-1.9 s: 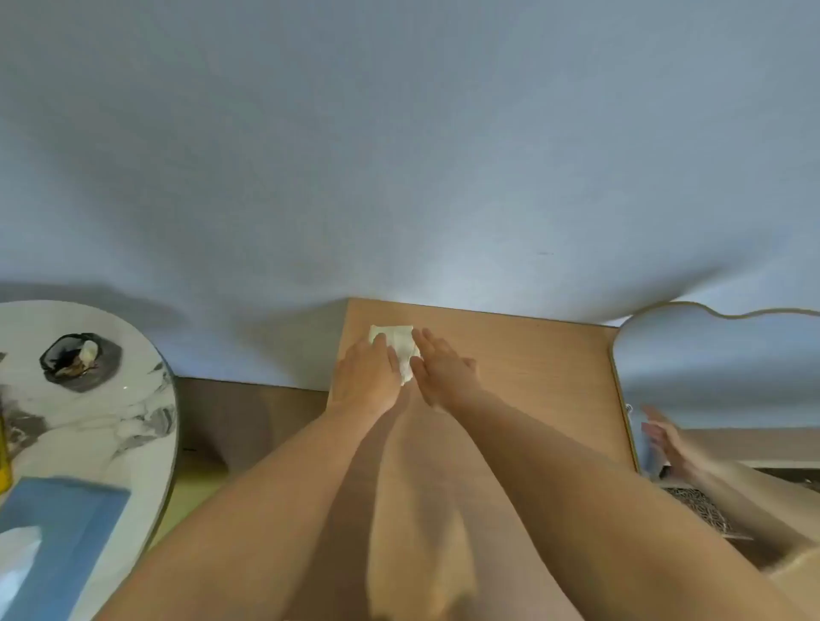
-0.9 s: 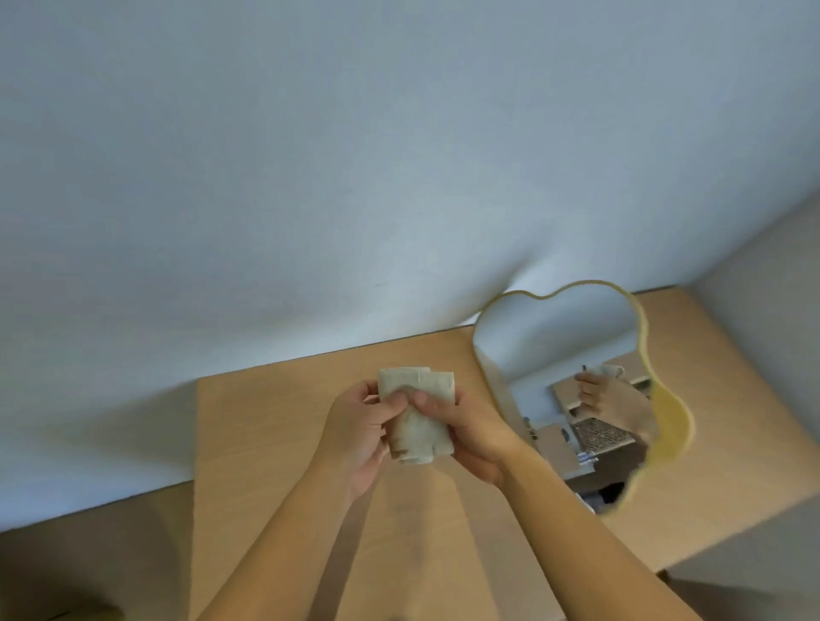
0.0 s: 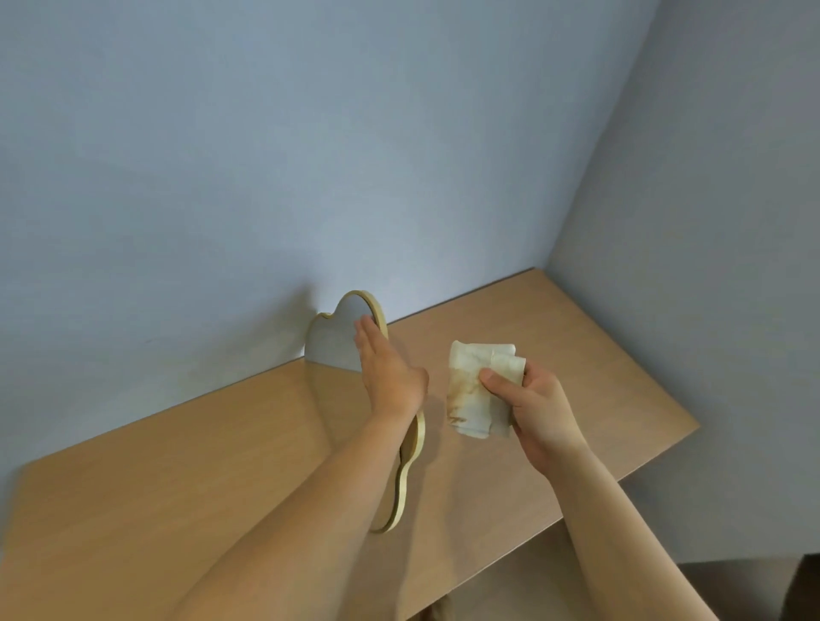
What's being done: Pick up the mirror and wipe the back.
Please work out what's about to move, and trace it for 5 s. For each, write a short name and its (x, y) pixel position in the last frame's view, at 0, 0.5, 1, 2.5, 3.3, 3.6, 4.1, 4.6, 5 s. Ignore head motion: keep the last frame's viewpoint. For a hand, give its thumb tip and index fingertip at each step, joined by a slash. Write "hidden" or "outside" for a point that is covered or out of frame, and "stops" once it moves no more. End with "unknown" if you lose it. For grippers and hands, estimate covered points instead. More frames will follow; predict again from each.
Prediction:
folded white paper towel: (483, 388) (403, 416) (207, 524) (349, 511) (323, 476) (296, 463) (351, 461) (144, 434) (273, 383)
cloud-shaped wooden mirror: (365, 407) (328, 419) (258, 453) (253, 468) (257, 468) (255, 468) (260, 470) stops
left hand: (407, 374)/(361, 322) (327, 389)/(295, 325) (192, 474)/(162, 421) (184, 482)/(156, 448) (164, 472)/(159, 446) (157, 471)/(159, 444) (144, 468)/(159, 447) (154, 474)/(156, 447) (178, 484)/(157, 446)
right hand: (485, 374)/(485, 364) (403, 403)/(404, 391) (205, 501)/(220, 488) (342, 500)/(363, 502) (318, 461)/(337, 465) (287, 452)/(309, 449) (344, 447)/(360, 449) (129, 429)/(161, 419) (268, 368)/(287, 369)

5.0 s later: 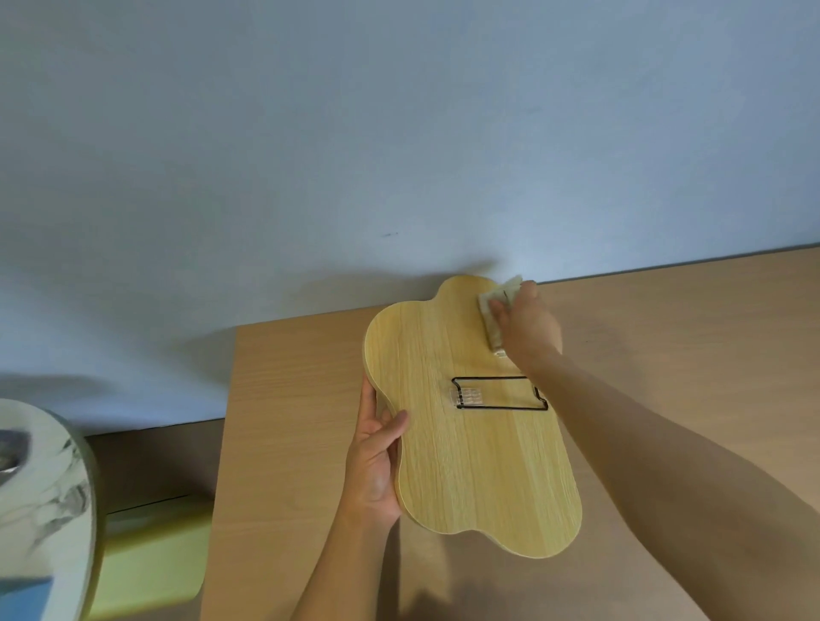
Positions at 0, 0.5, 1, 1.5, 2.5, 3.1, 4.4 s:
folded white paper towel: (500, 316) (477, 327) (457, 296) (541, 308) (453, 328) (566, 334) (547, 397)
left hand: (418, 414)/(390, 361) (420, 433)/(388, 364) (419, 433)/(388, 366) (424, 433)/(390, 368) (424, 430)/(390, 364) (425, 432)/(391, 364) (434, 428)/(394, 356)
right hand: (499, 297)/(518, 303) (472, 307)/(489, 309) (456, 275)/(473, 285) (548, 285)/(563, 294) (451, 303)/(468, 308) (568, 313)/(584, 323) (551, 374)/(567, 385)

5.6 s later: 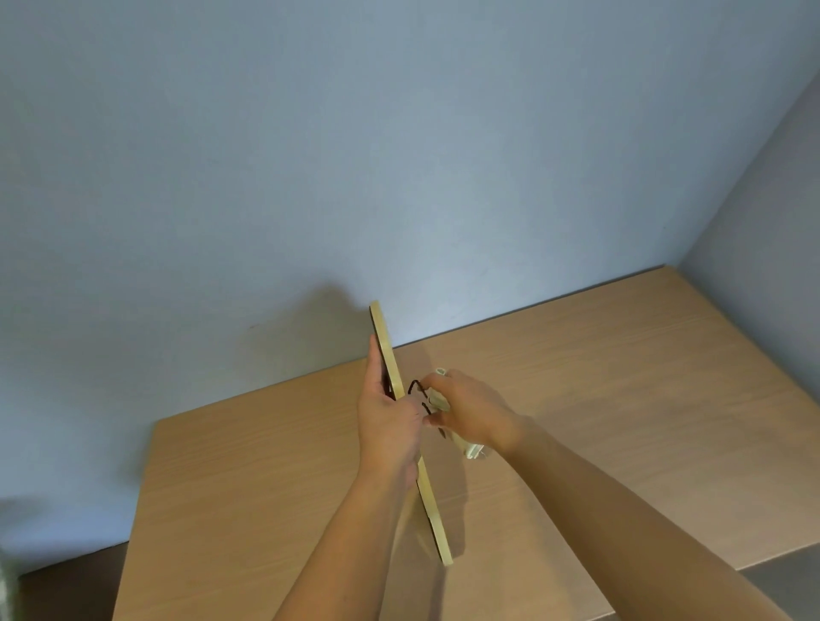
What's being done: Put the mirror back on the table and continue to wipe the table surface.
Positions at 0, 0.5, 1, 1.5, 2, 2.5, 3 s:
folded white paper towel: (457, 417) (508, 425) (525, 432) (487, 331) (217, 403) (166, 449) (200, 453)
cloud-shaped wooden mirror: (410, 433) (439, 424) (446, 420) (466, 403) stops
left hand: (423, 405)/(378, 331) (476, 385)/(442, 312) (494, 379)/(460, 312) (432, 320)/(454, 321) (184, 400)/(204, 391) (146, 447)/(150, 445) (173, 451)/(180, 454)
right hand: (418, 421)/(416, 393) (461, 390)/(463, 394) (479, 387)/(476, 390) (479, 293)/(495, 247) (203, 371)/(217, 371) (160, 429)/(180, 428) (199, 436)/(223, 430)

